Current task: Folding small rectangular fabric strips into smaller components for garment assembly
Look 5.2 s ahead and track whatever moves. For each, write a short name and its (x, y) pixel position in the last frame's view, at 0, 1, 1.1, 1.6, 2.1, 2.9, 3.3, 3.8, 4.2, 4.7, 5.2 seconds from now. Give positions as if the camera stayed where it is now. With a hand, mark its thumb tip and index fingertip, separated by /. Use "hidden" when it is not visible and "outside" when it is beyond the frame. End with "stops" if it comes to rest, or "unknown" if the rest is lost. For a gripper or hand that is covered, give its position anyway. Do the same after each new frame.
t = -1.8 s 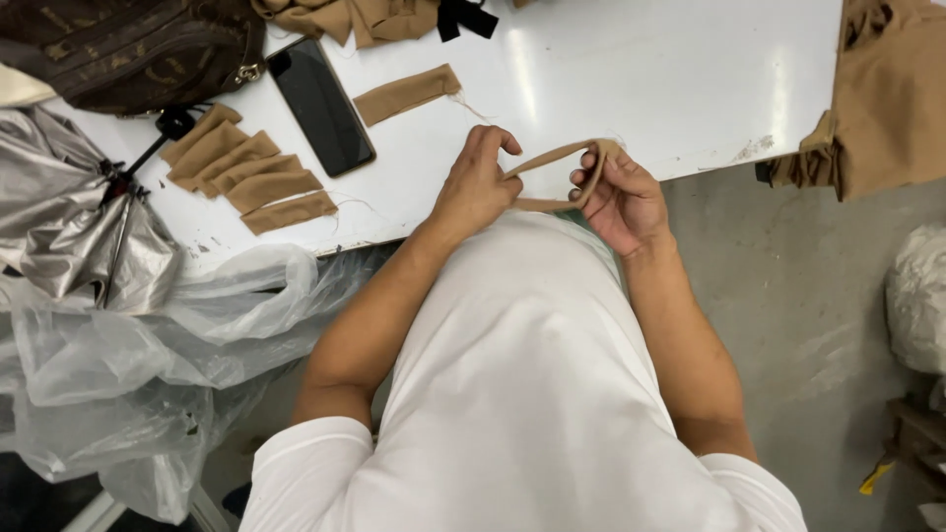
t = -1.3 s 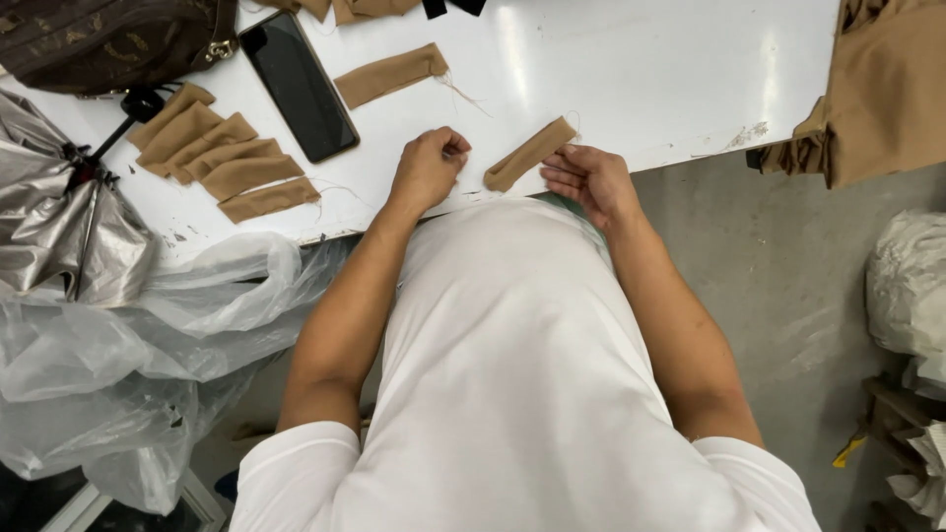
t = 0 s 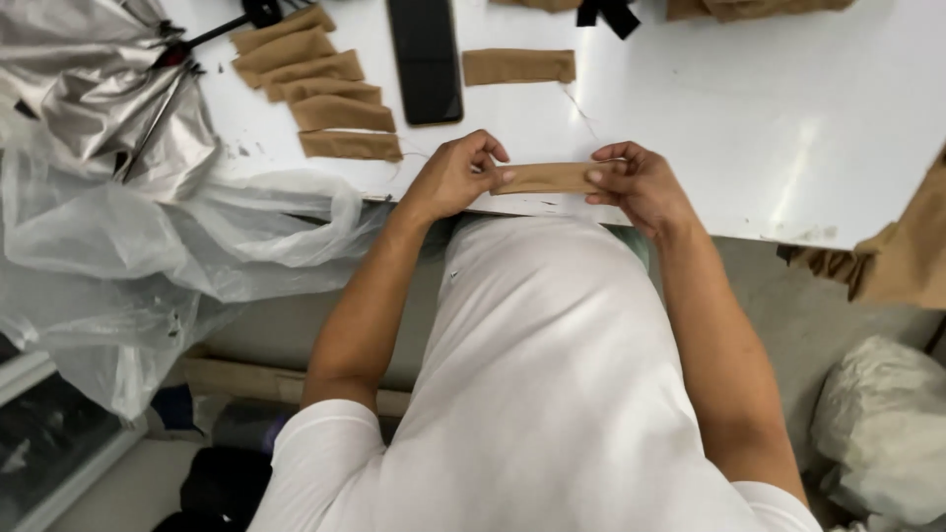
tan fabric strip: (547, 177) (479, 122) (505, 95) (517, 73) stops
tan fabric strip: hidden hidden hidden hidden hidden (638, 195) (709, 206) (752, 209) (749, 214) (781, 220) (769, 211)
left hand: (508, 183)/(503, 163) (429, 134)/(431, 116) (449, 107)/(457, 89) (482, 85)/(477, 53) (518, 16)/outside (646, 148)/(638, 162) (703, 222)/(693, 183) (748, 221)/(753, 187) (749, 219)/(761, 181) (733, 195)/(751, 146) (735, 186)/(749, 169)
right hand: (593, 172)/(598, 155) (534, 117)/(538, 100) (555, 91)/(556, 78) (556, 69)/(564, 47) (609, 120)/(625, 99) (681, 223)/(718, 174) (744, 192)/(738, 174) (761, 199)/(774, 170) (785, 193)/(768, 181) (843, 239)/(830, 245) (819, 225)/(807, 221)

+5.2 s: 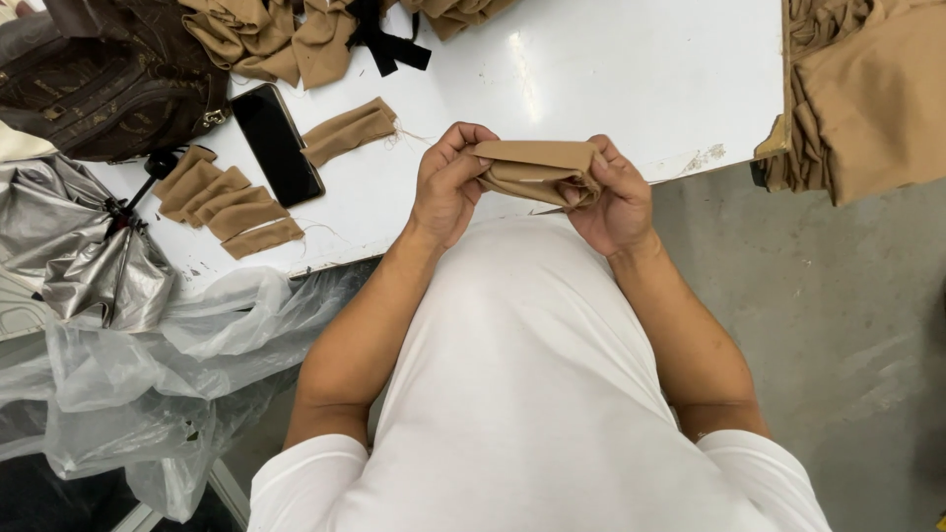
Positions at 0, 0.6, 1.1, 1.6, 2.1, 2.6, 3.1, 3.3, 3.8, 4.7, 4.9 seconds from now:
tan fabric strip: (538, 168) (568, 183) (542, 178) (522, 172) (510, 160) (456, 191) (441, 174) (437, 177) (378, 181) (335, 156) (342, 155)
left hand: (486, 161)/(496, 141) (535, 182)/(542, 172) (492, 155)/(493, 135) (477, 146)/(461, 94) (445, 150)/(441, 122) (422, 203)/(430, 169) (424, 192)/(414, 166) (416, 181)/(397, 159) (345, 194)/(335, 173) (310, 159)/(299, 150) (303, 144)/(295, 136)
right hand: (596, 162)/(587, 162) (608, 153)/(599, 160) (584, 153)/(582, 168) (562, 165)/(561, 169) (569, 144)/(572, 127) (501, 193)/(489, 179) (474, 176)/(501, 160) (470, 175)/(493, 168) (418, 160)/(434, 157) (413, 146)/(419, 137) (400, 150)/(399, 130)

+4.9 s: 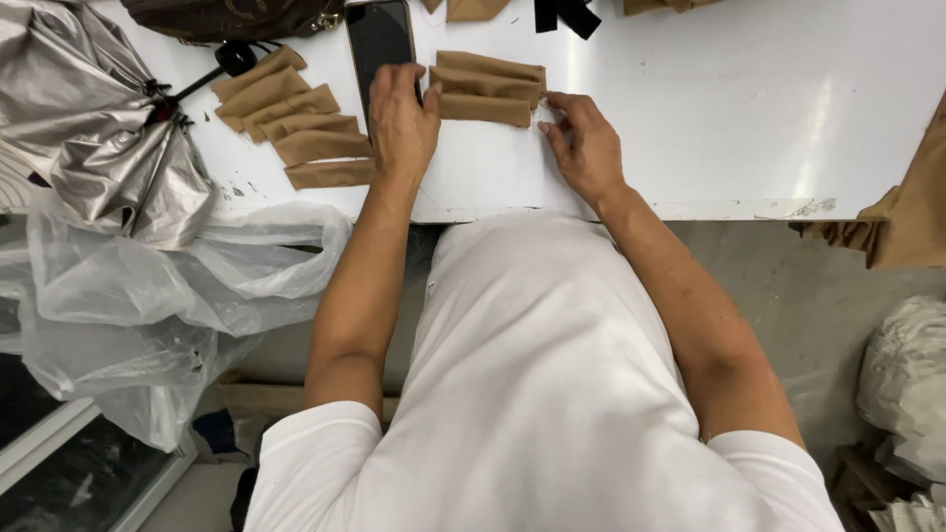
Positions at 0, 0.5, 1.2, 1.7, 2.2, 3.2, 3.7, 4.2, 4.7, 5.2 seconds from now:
tan fabric strip: hidden hidden (574, 59) (489, 25) (525, 92) (578, 190) (612, 155) (627, 177) (662, 167) (684, 193)
tan fabric strip: hidden hidden hidden (622, 164) (623, 165) (626, 168) (662, 123) (740, 99) stops
black fabric strap: (566, 15) (566, 15) (609, 115) (635, 175) (630, 183) hidden hidden hidden hidden hidden
crumpled white label: hidden hidden hidden (612, 125) (652, 131) hidden hidden hidden hidden hidden
left hand: (433, 84)/(424, 71) outside outside outside (653, 162)/(620, 104) (613, 158)/(609, 141) (590, 154)/(578, 135) (619, 144)/(602, 143) (636, 159)/(635, 145) (671, 181)/(684, 161)
right hand: (547, 122)/(552, 98) (658, 167)/(662, 157) (619, 181)/(695, 89) (657, 153)/(648, 104) (665, 186)/(665, 94) (652, 187)/(644, 161) (696, 171)/(729, 141) (734, 165)/(748, 144) (680, 179)/(683, 169) (699, 196)/(700, 185)

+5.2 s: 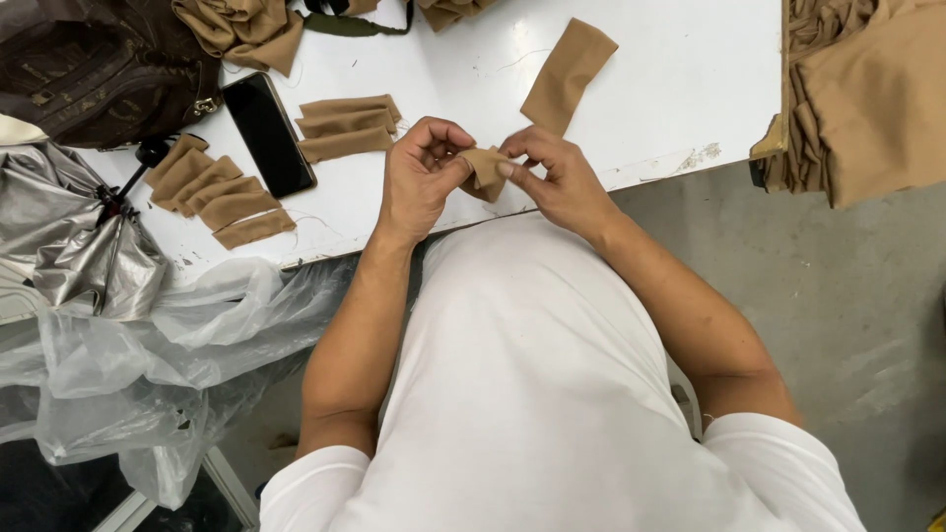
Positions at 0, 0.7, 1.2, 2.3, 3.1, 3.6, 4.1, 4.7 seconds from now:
tan fabric strip: (483, 171) (504, 183) (528, 160) (494, 192) (401, 194) (387, 203) (387, 205) (397, 218)
left hand: (468, 163)/(468, 143) (457, 152)/(480, 123) (465, 138)/(496, 146) (440, 155)/(460, 165) (343, 199)/(346, 168) (331, 207)/(332, 172) (332, 215)/(336, 163) (339, 231)/(354, 180)
right hand: (499, 171)/(498, 161) (520, 165)/(512, 131) (582, 124)/(581, 107) (552, 167)/(546, 180) (483, 167)/(474, 181) (460, 165)/(458, 179) (455, 167)/(454, 187) (473, 185)/(480, 188)

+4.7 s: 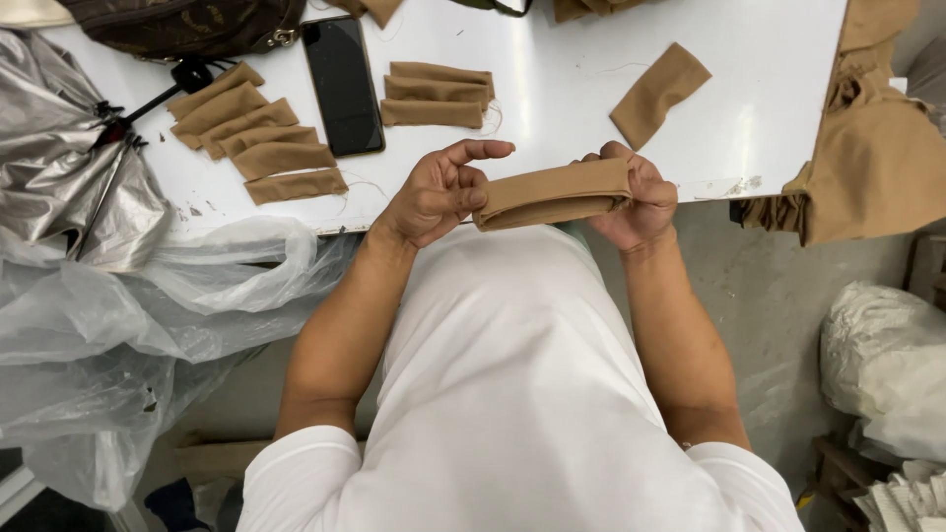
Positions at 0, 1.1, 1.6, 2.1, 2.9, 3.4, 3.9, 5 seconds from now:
tan fabric strip: (553, 194) (506, 174) (499, 175) (351, 191) (298, 200) stops
tan fabric strip: (659, 95) (659, 95) (659, 95) (659, 95) (659, 95) (649, 108) (631, 150) (654, 146)
left hand: (482, 198)/(499, 149) (478, 181)/(475, 169) (462, 176)/(453, 170) (301, 200)/(295, 188) (251, 198)/(228, 190) (482, 177)/(490, 169) (609, 149)/(614, 143) (635, 150)/(654, 119)
right hand: (628, 173)/(625, 178) (539, 173)/(550, 171) (536, 171)/(547, 173) (391, 179)/(399, 168) (379, 190)/(382, 178) (691, 95)/(709, 70) (665, 142)/(661, 151) (721, 134)/(707, 125)

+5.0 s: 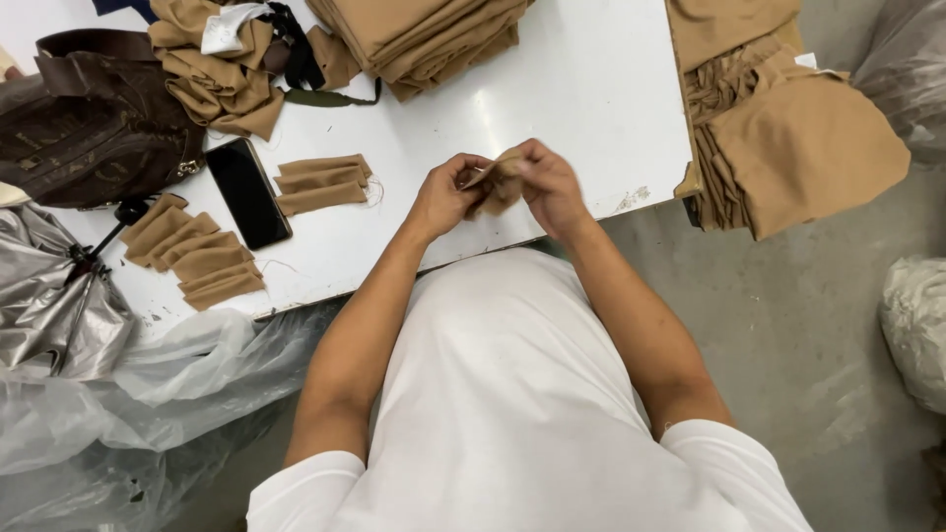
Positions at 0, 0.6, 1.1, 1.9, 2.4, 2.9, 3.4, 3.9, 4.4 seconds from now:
tan fabric strip: (322, 198) (322, 198) (322, 198) (322, 198) (322, 198) (322, 198) (322, 198) (311, 202) (380, 253)
tan fabric strip: (500, 183) (534, 194) (505, 202) (451, 230) (346, 240) (304, 224) (308, 209) (305, 215) (371, 264)
left hand: (477, 192)/(485, 162) (476, 185)/(482, 159) (456, 189)/(460, 172) (421, 235)/(417, 228) (317, 250)/(306, 240) (268, 233)/(259, 231) (279, 217)/(263, 197) (272, 232)/(271, 227) (332, 260)/(330, 247)
right hand: (518, 165)/(510, 159) (590, 190)/(577, 196) (554, 198)/(547, 204) (481, 230)/(490, 212) (378, 229)/(385, 219) (340, 211)/(341, 201) (343, 205)/(345, 185) (353, 214)/(341, 201) (411, 256)/(414, 246)

